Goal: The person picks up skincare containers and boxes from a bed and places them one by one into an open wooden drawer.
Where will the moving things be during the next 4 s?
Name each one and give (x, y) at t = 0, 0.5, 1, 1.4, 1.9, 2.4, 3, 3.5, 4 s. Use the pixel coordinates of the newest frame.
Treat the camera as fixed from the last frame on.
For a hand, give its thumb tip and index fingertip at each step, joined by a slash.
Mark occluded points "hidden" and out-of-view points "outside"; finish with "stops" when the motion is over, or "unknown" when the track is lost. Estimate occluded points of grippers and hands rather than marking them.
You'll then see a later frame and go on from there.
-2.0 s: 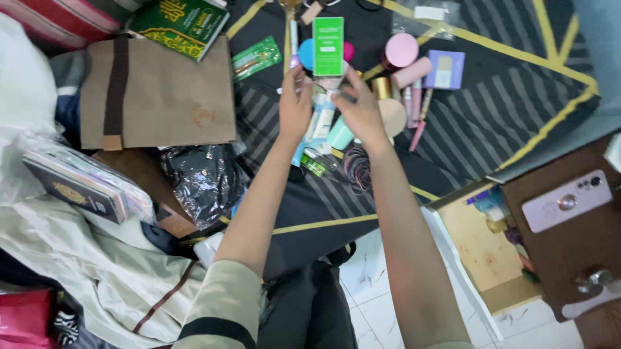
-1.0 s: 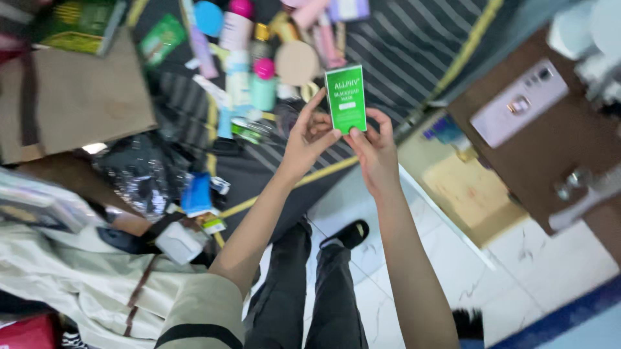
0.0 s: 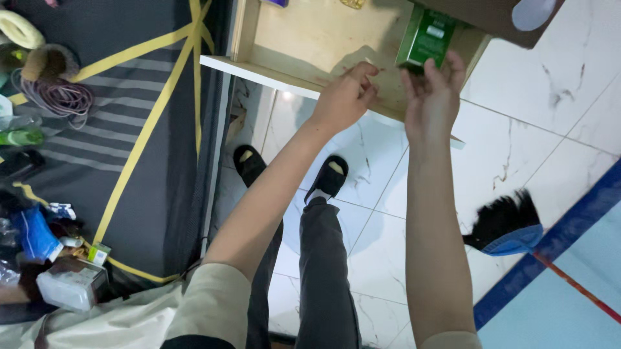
green face mask box: (427, 39) (414, 25) hidden hidden hidden hidden hidden hidden hidden
left hand: (375, 90)/(376, 71) (372, 96)/(372, 90) (373, 95)/(370, 91) (374, 96)/(370, 92) (362, 97)/(367, 88) (239, 112)/(234, 89) outside outside outside
right hand: (432, 65)/(447, 52) (429, 32)/(447, 21) (432, 15)/(438, 6) (434, 17)/(449, 7) (384, 64)/(387, 52) (274, 73)/(269, 68) (15, 124)/(12, 112) outside outside

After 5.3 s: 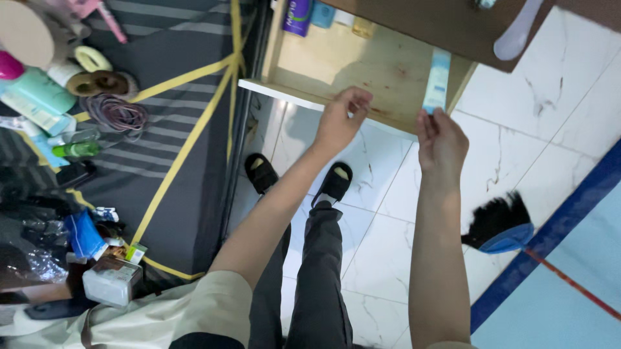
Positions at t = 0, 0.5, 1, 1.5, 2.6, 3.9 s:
white and light blue skincare tube: (438, 82) (442, 64) (441, 57) hidden hidden hidden
left hand: (366, 108)/(369, 99) (377, 100)/(382, 93) (379, 105)/(385, 97) (377, 105)/(385, 96) (210, 139)/(210, 130) outside
right hand: (441, 113)/(436, 111) (446, 82)/(442, 80) (449, 62)/(447, 57) (447, 61)/(452, 52) (250, 111)/(247, 97) (44, 134)/(44, 126)

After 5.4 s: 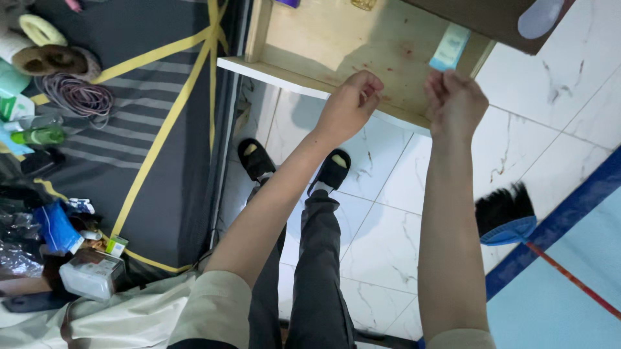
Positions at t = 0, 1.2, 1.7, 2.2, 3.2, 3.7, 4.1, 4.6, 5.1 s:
slim light blue tube with white cap: (12, 141) (12, 141) (12, 141) (12, 141) (12, 141) (24, 144) (34, 136) (49, 133) (244, 113)
left hand: (379, 95)/(378, 86) (377, 102)/(380, 94) (375, 101)/(380, 93) (356, 111)/(358, 102) (6, 193)/(4, 188) outside outside outside (209, 165)/(209, 159)
right hand: (452, 72)/(447, 73) (466, 40)/(480, 28) (467, 45)/(476, 35) (425, 70)/(426, 58) (54, 184)/(55, 175) (2, 193)/(8, 186) (4, 198)/(10, 187) (17, 191)/(23, 180) (220, 168)/(222, 165)

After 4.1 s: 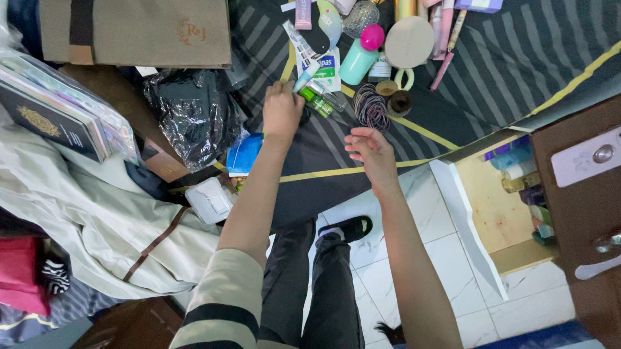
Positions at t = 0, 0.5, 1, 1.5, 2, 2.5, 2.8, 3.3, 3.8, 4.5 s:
slim light blue tube with white cap: (307, 76) (327, 90) (450, 197) (516, 272) (516, 253) hidden hidden hidden hidden hidden
left hand: (295, 97)/(292, 83) (319, 107)/(320, 104) (451, 221)/(451, 218) (502, 270)/(500, 266) (499, 263)/(501, 262) (502, 265)/(501, 265) (502, 267)/(501, 266) (506, 269)/(505, 267) (505, 267)/(504, 265) (502, 264)/(502, 263)
right hand: (355, 140)/(352, 133) (376, 151)/(374, 143) (464, 232)/(459, 228) (519, 293)/(513, 290) (527, 269)/(522, 263) (534, 267)/(537, 266) (538, 269)/(542, 270) (534, 269)/(540, 267) (538, 271)/(535, 264) (533, 265)/(533, 262)

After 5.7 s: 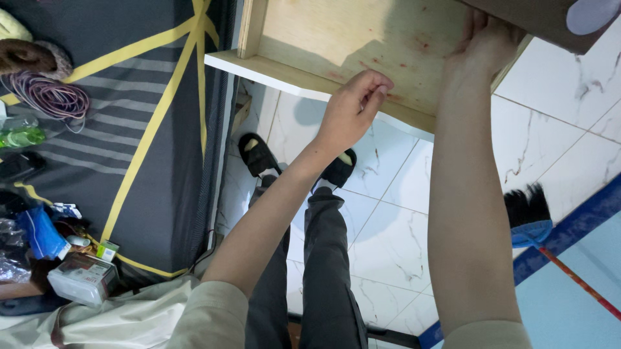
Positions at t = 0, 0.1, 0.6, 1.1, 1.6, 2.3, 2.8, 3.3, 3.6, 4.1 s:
pale pink cylindrical container: hidden hidden hidden hidden hidden outside outside outside outside (122, 139)
left hand: (387, 86)/(391, 83) (386, 86)/(389, 85) (382, 89)/(385, 86) (312, 104)/(317, 99) (100, 163)/(113, 155) outside outside outside outside (153, 115)/(170, 113)
right hand: (505, 14)/outside (510, 16)/outside (461, 40)/(467, 27) (376, 80)/(373, 71) (146, 128)/(137, 113) outside outside outside outside (179, 167)/(190, 133)

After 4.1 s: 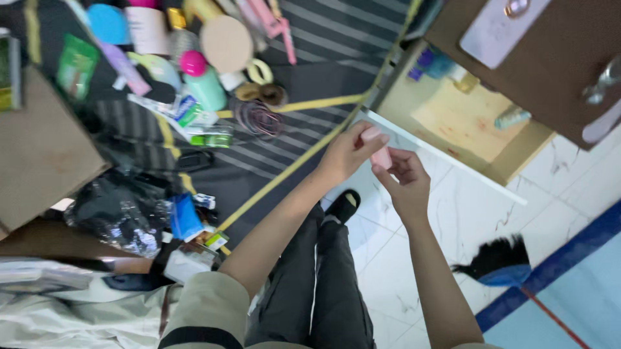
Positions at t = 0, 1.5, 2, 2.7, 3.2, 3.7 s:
slim light blue tube with white cap: (511, 118) (511, 118) (511, 118) (511, 118) (482, 130) (465, 119)
left hand: (383, 139)/(374, 138) (414, 119)/(405, 116) (412, 125)/(403, 121) (409, 121)/(402, 115) (430, 137)/(420, 127) (441, 147)/(430, 136)

